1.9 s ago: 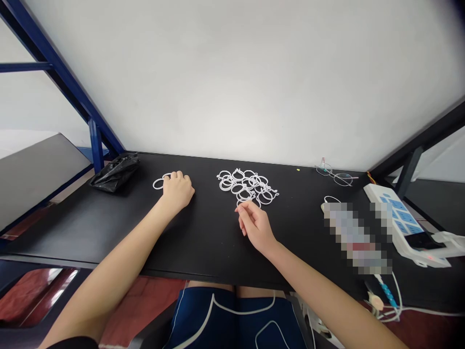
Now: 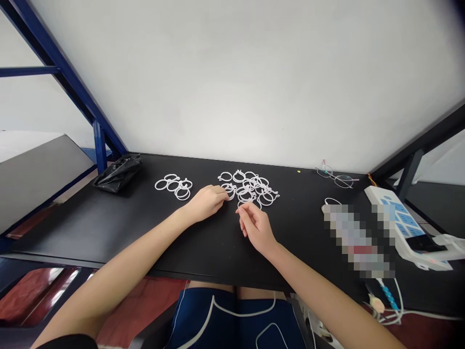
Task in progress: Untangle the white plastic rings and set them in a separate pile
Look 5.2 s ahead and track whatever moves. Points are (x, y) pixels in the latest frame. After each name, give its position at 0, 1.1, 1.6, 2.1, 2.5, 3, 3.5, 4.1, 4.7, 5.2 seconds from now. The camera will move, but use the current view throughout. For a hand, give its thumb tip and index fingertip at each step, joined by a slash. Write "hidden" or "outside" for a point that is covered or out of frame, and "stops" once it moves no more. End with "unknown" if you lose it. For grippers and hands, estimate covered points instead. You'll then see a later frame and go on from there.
white plastic ring: (228, 192) (228, 195) (228, 198) (228, 199) (226, 198) (223, 198) (228, 205) (229, 198) (231, 202) (225, 193)
white plastic ring: hidden hidden (226, 204) (224, 217) (224, 217) (231, 213) stops
white plastic ring: hidden hidden hidden hidden hidden (230, 198) (227, 208) (231, 203) stops
left hand: (221, 198)/(227, 203) (228, 198)/(232, 202) (227, 199)/(229, 204) (227, 199)/(230, 202) (225, 194)/(230, 196) (227, 190)/(228, 191) (232, 192)/(234, 194) (232, 189)/(237, 191) (235, 197)/(240, 196) (230, 186)/(232, 190)
right hand: (240, 208)/(238, 216) (239, 209)/(237, 217) (239, 209)/(237, 217) (239, 209)/(238, 218) (229, 221)/(226, 225) (237, 212)/(233, 218) (235, 215)/(234, 206) (234, 213)/(236, 198) (233, 217)/(236, 203) (236, 212)/(236, 215)

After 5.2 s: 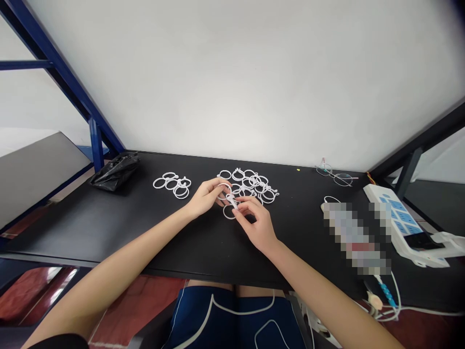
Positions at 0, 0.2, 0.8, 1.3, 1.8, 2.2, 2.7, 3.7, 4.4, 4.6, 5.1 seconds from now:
white plastic ring: (225, 191) (217, 187) (219, 188) (224, 193) (230, 201) (229, 202) (227, 202) (227, 206) (201, 176) (189, 175) (184, 178)
white plastic ring: (233, 201) (237, 199) (246, 203) (246, 203) hidden hidden hidden hidden hidden hidden hidden
left hand: (229, 184)/(231, 188) (221, 178)/(224, 181) (224, 181)/(225, 183) (229, 185)/(230, 188) (235, 195)/(237, 195) (239, 206)/(240, 206) (237, 204)/(237, 206) (236, 209)/(237, 211) (213, 178)/(206, 174) (200, 176)/(190, 171) (192, 177)/(179, 176)
right hand: (235, 210)/(235, 214) (238, 209)/(237, 213) (242, 207)/(239, 203) (241, 207)/(240, 202) (237, 209)/(237, 206) (237, 209)/(235, 209) (239, 208)/(240, 218) (237, 213)/(240, 223) (237, 212)/(234, 217) (236, 213)/(234, 219) (235, 214)/(235, 221)

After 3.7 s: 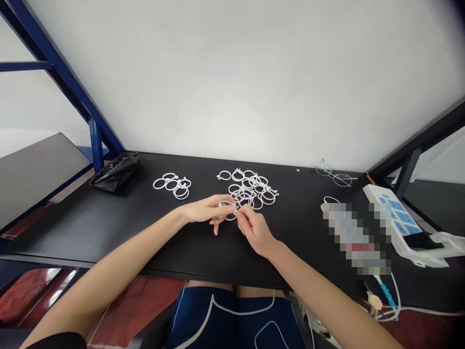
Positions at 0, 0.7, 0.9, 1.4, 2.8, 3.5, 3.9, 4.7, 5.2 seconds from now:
white plastic ring: (227, 207) (201, 177) (189, 175) (184, 179) stops
white plastic ring: (230, 214) (230, 214) (230, 214) (230, 214) (230, 214) (229, 211) (227, 211) (220, 204) (219, 203)
left hand: (236, 209)/(237, 211) (213, 178)/(206, 175) (200, 176)/(190, 172) (192, 177)/(179, 176) (233, 212)/(233, 200) (230, 219)/(224, 212) (228, 220)/(222, 213) (228, 210)/(215, 207) (225, 206)/(213, 206)

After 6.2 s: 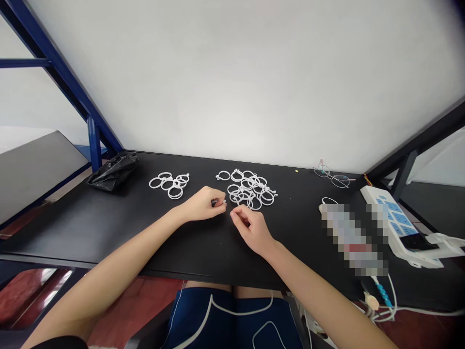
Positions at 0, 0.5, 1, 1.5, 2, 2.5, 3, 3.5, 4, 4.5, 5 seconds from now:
white plastic ring: (217, 203) (217, 203) (218, 202) (221, 206) (224, 212) (227, 207) (226, 205) (223, 204) (223, 205) (223, 206) (225, 210)
left hand: (223, 205)/(212, 207) (222, 206)/(213, 207) (222, 207)/(215, 205) (224, 216)/(223, 207) (226, 224)/(231, 212) (237, 219)/(236, 212) (237, 208)/(230, 214) (237, 204)/(227, 214) (237, 207)/(229, 214) (237, 211)/(231, 216) (235, 202)/(227, 215)
right hand: (233, 215)/(233, 221) (233, 214)/(233, 221) (233, 213)/(233, 218) (229, 216)/(228, 210) (228, 219)/(226, 216) (237, 209)/(238, 212) (236, 209)/(236, 215) (234, 211)/(232, 216) (236, 210)/(234, 218) (234, 213)/(233, 221) (232, 214)/(234, 223)

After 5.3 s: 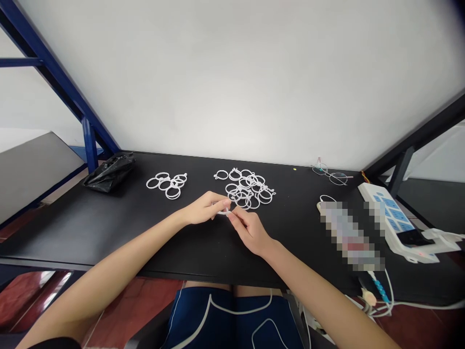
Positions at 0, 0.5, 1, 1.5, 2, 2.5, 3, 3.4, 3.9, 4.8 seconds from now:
white plastic ring: (223, 210) (222, 214) (222, 215) (224, 212) (230, 207) (222, 202) hidden hidden hidden (181, 196)
left hand: (231, 200)/(224, 215) (230, 197)/(225, 217) (230, 197)/(223, 219) (233, 202)/(224, 218) (235, 203)/(223, 218) (233, 204)/(223, 208) (208, 194)/(210, 195) (193, 191)/(194, 191) (187, 193)/(190, 191) (231, 211)/(238, 205)

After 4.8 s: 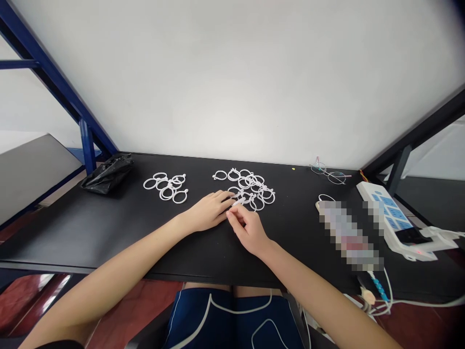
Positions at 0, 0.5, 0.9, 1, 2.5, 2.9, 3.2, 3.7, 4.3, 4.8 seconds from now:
white plastic ring: (235, 196) (233, 197) (232, 197) (232, 197) (232, 197) (233, 197) (231, 199) (223, 204) stops
left hand: (230, 211)/(237, 206) (230, 210)/(233, 207) (230, 209)/(230, 208) (230, 208)/(230, 208) (232, 206)/(228, 208) (232, 205)/(229, 206) (230, 206)/(230, 202) (230, 205)/(229, 207) (228, 205)/(227, 209) (231, 200)/(228, 210)
right hand: (229, 214)/(230, 222) (229, 214)/(229, 221) (229, 213)/(229, 220) (229, 213)/(229, 220) (237, 205)/(238, 201) (238, 203)/(240, 203) (239, 205)/(240, 207) (232, 211)/(233, 213) (231, 214)/(230, 220) (231, 213)/(229, 219)

